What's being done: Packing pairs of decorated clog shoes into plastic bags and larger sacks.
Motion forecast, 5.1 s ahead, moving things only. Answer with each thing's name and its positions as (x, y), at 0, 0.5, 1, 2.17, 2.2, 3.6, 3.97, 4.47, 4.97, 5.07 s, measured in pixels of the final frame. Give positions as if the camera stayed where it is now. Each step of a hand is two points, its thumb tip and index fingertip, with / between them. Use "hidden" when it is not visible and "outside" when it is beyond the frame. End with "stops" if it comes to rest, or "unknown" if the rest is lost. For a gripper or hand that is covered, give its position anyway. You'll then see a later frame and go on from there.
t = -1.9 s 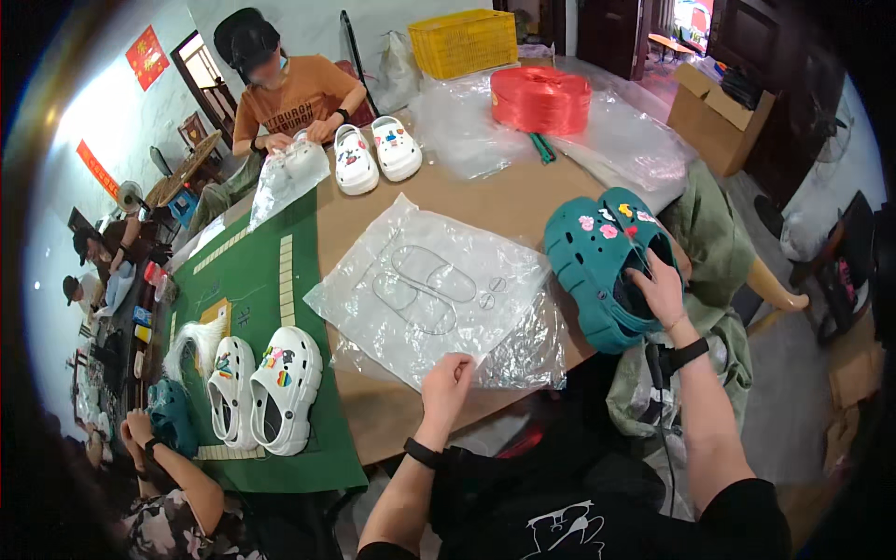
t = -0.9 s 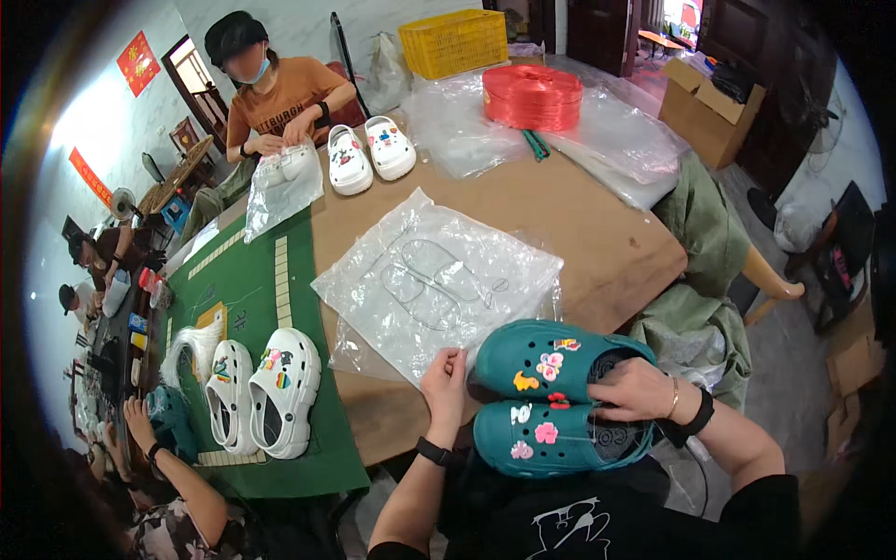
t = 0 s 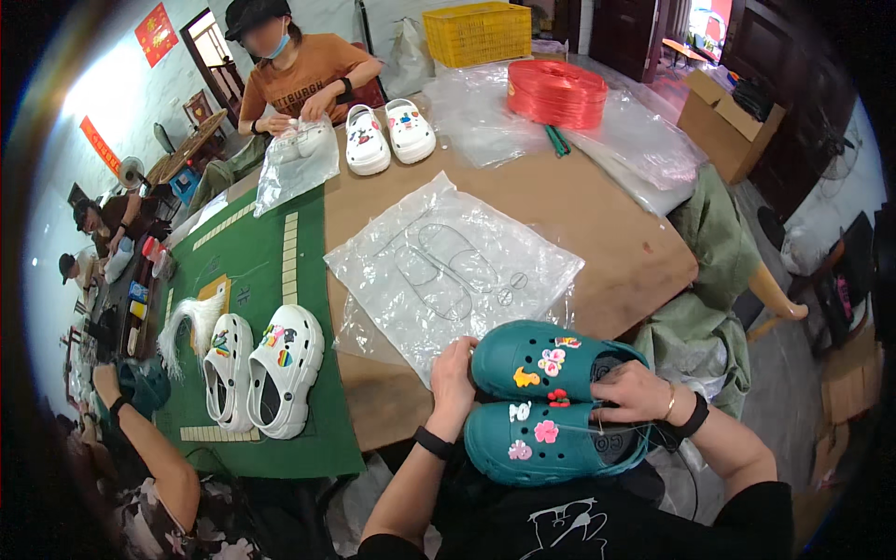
pair of teal clogs with flower charms: (557, 402) (562, 404) (569, 376) (577, 369) (575, 369) (602, 350) (588, 349) (580, 330) (623, 390) (615, 391)
plastic bag with shoe print and barcode: (451, 273) (456, 271) (468, 269) (471, 266) (471, 265) (562, 239) (544, 238) (522, 277) (619, 273) (612, 275)
left hand: (473, 360)/(474, 342) (479, 347)/(471, 343) (484, 360)/(494, 338) (546, 317)/(544, 289) (551, 308)/(546, 282) (566, 340)/(576, 321) (505, 324)/(502, 319) (550, 394)/(547, 381) (550, 357)/(561, 327) (534, 353)/(539, 325)
right hand: (592, 419)/(594, 398) (595, 419)/(593, 396) (595, 391)/(602, 369) (588, 397)/(580, 369) (587, 398)/(579, 370) (607, 374)/(620, 360) (609, 370)/(620, 349) (609, 348)/(619, 337) (643, 376)/(625, 366) (625, 356)/(605, 344)

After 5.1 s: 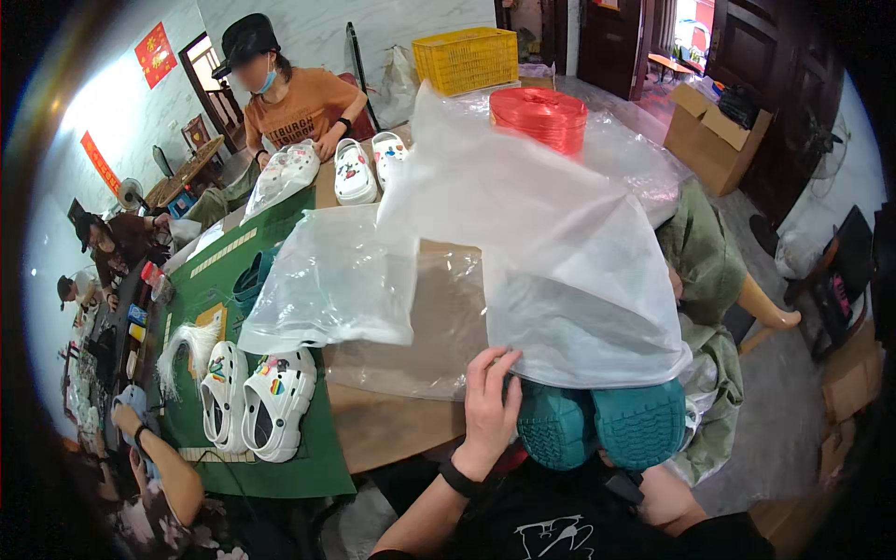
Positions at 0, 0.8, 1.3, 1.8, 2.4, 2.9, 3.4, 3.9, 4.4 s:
pair of teal clogs with flower charms: (599, 413) (509, 359) (504, 361) (508, 360) (501, 367) (500, 344) (491, 325) (551, 308) (610, 377)
plastic bag with shoe print and barcode: (588, 301) (471, 291) (450, 303) (470, 292) (431, 291) (494, 286) (485, 272) (519, 251) (603, 211)
left hand: (513, 379)/(517, 352) (464, 413)/(454, 392) (447, 428)/(445, 434) (500, 361)/(500, 347) (532, 332)/(525, 324) (493, 383)/(499, 362) (495, 399)/(501, 378) (523, 420)/(541, 407) (510, 356)/(508, 339)
right hand: (608, 378)/(588, 368) (546, 373)/(553, 360) (526, 371)/(542, 361) (496, 389)/(493, 369) (472, 397)/(472, 389) (502, 367)/(510, 346) (520, 346)/(528, 320) (572, 331)/(572, 301) (558, 324)/(553, 301)

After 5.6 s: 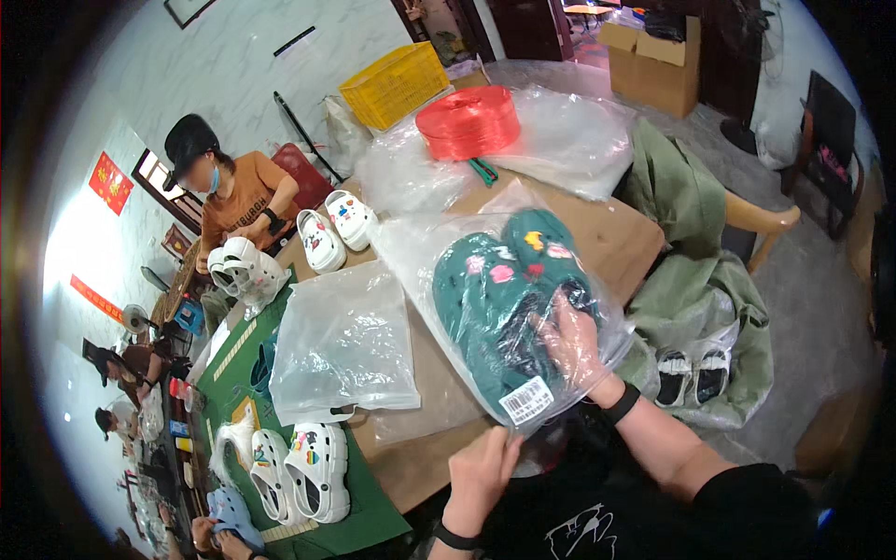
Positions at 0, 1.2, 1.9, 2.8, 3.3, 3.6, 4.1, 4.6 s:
pair of teal clogs with flower charms: (515, 308) (500, 318) stops
plastic bag with shoe print and barcode: (501, 308) (499, 318) (508, 328) (509, 326) (515, 322) stops
left hand: (524, 443)/(512, 443) (583, 384)/(587, 366) (488, 400)/(464, 385) (612, 373)/(618, 337) (642, 345)/(638, 330) (646, 344)/(641, 328) (640, 349)/(638, 334) (638, 350)/(639, 335)
right hand: (534, 320)/(551, 299) (499, 329)/(503, 304) (550, 386)/(550, 336) (648, 328)/(653, 337) (650, 325)/(651, 337) (650, 327)/(655, 337) (651, 327)/(654, 339) (655, 326)/(659, 332)

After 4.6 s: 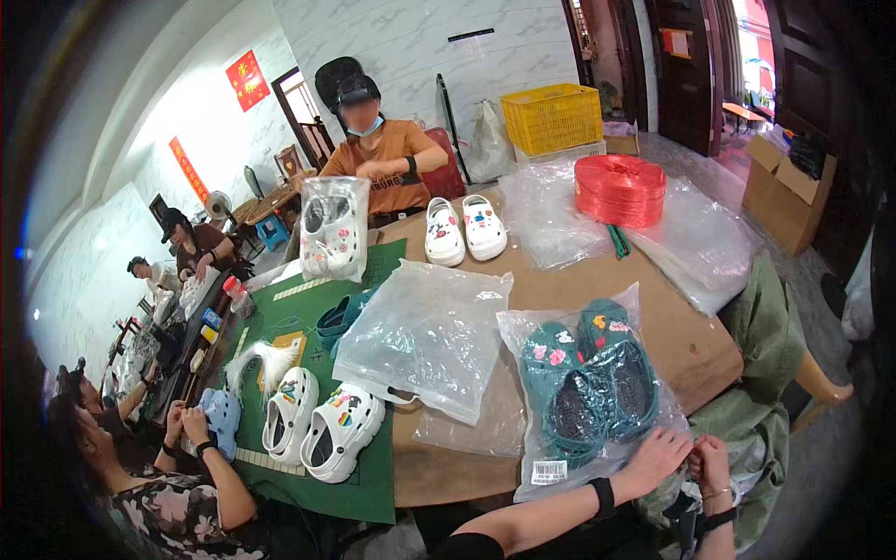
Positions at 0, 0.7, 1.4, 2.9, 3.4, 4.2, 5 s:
pair of teal clogs with flower charms: (588, 381) (588, 381) (587, 382) (719, 465) (737, 460) (742, 448) (742, 448)
plastic bag with shoe print and barcode: (588, 392) (590, 392) (581, 389) (719, 473) (738, 462) (743, 454) (743, 454)
pair of light blue clogs: (218, 421) (218, 421) (218, 421) (218, 421) (218, 421) (218, 421) (412, 375)
white plastic bag with handle slot: (426, 337) (426, 337) (426, 337) (426, 337) (426, 337) (521, 341) (550, 342)
green woven sack: (739, 448) (739, 448) (739, 448) (773, 433) (747, 435) stops
left hand: (676, 458)/(684, 445) (585, 491)/(593, 479) (534, 451)/(527, 425) (765, 359)/(764, 360) (756, 418)/(764, 383) (547, 411)/(556, 385) (422, 392)/(432, 380)
right hand: (697, 443)/(698, 450) (703, 445)/(706, 452) (636, 381)/(641, 364) (751, 481)/(757, 472) (773, 447)/(782, 439) (609, 432)/(614, 401) (630, 369)/(631, 347)

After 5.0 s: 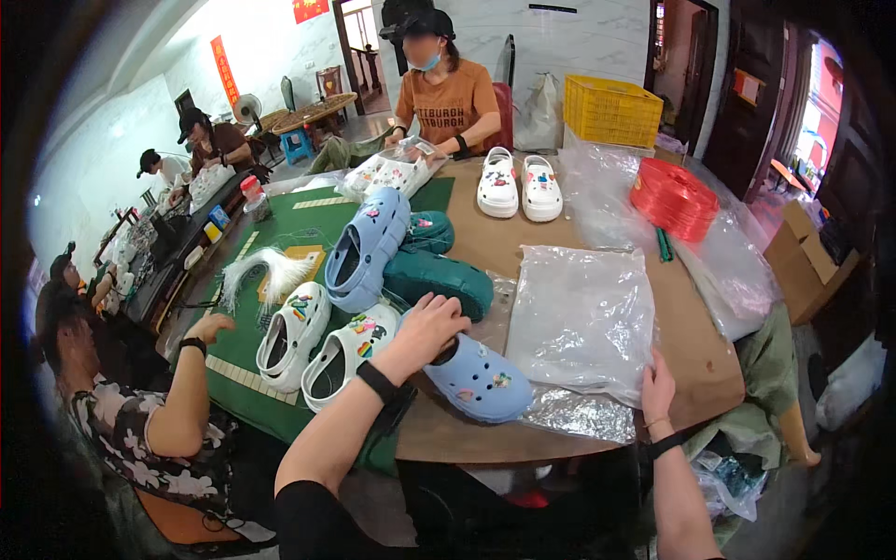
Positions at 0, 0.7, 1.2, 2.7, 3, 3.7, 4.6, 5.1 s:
pair of light blue clogs: (427, 319) (390, 255) (638, 340) (683, 371) (688, 376) (589, 465) (623, 441) (625, 443)
white plastic bag with handle slot: (581, 322) (577, 321) (561, 287) (556, 328) (558, 328) (564, 325) (575, 338) (574, 341)
left hand: (450, 339)/(465, 329) (359, 260)/(350, 255) (590, 359)/(589, 345) (522, 398)/(525, 385) (530, 400)/(533, 390) (516, 376)/(520, 371) (566, 411)/(584, 385) (618, 393)/(626, 369)
right hand: (647, 370)/(653, 350) (642, 365)/(647, 348) (673, 409)/(697, 360) (681, 369)/(700, 371) (701, 378)/(712, 369) (587, 485)/(595, 467) (598, 466)/(609, 451) (591, 463)/(598, 451)

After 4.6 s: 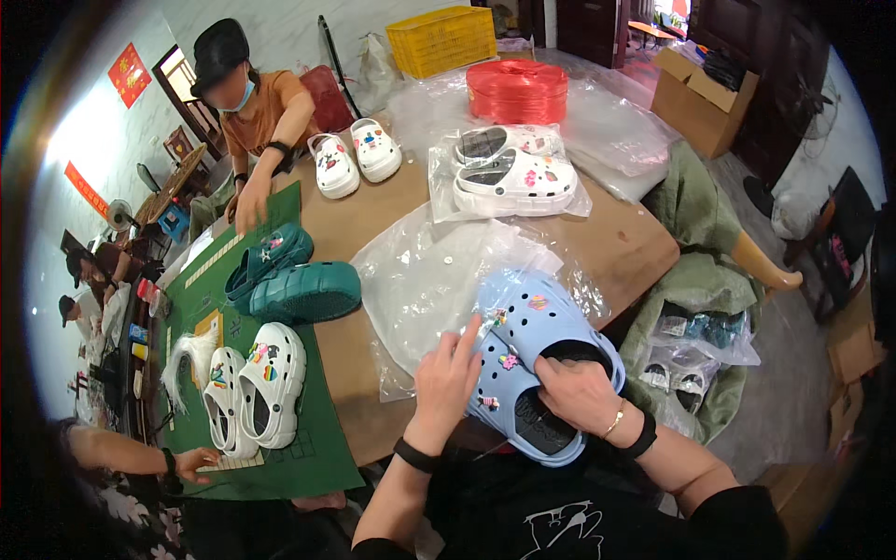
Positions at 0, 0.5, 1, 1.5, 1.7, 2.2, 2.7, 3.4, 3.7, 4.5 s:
pair of light blue clogs: (539, 364) (538, 367) (512, 368) (508, 354) (512, 356) (511, 343) (556, 331) (494, 333) (455, 328) (451, 339)
white plastic bag with handle slot: (441, 280) (439, 284) (435, 291) (446, 271) (446, 265) (426, 295) (466, 230) (446, 293) (418, 300) (418, 311)
left hand: (476, 352)/(477, 320) (519, 311)/(515, 283) (554, 320)/(553, 315) (406, 355)/(395, 336) (425, 341)/(422, 331) (463, 403)/(462, 394) (461, 390)/(438, 367) (508, 427)/(489, 401) (485, 427)/(455, 402) (474, 431)/(461, 431)
right hand: (543, 390)/(543, 372) (533, 390)/(532, 376) (524, 395)/(523, 375) (533, 362)/(537, 339) (538, 358)/(536, 326) (544, 333)/(527, 308) (579, 351)/(568, 331) (538, 329)/(527, 304) (483, 317)/(485, 285) (465, 343)/(475, 310)

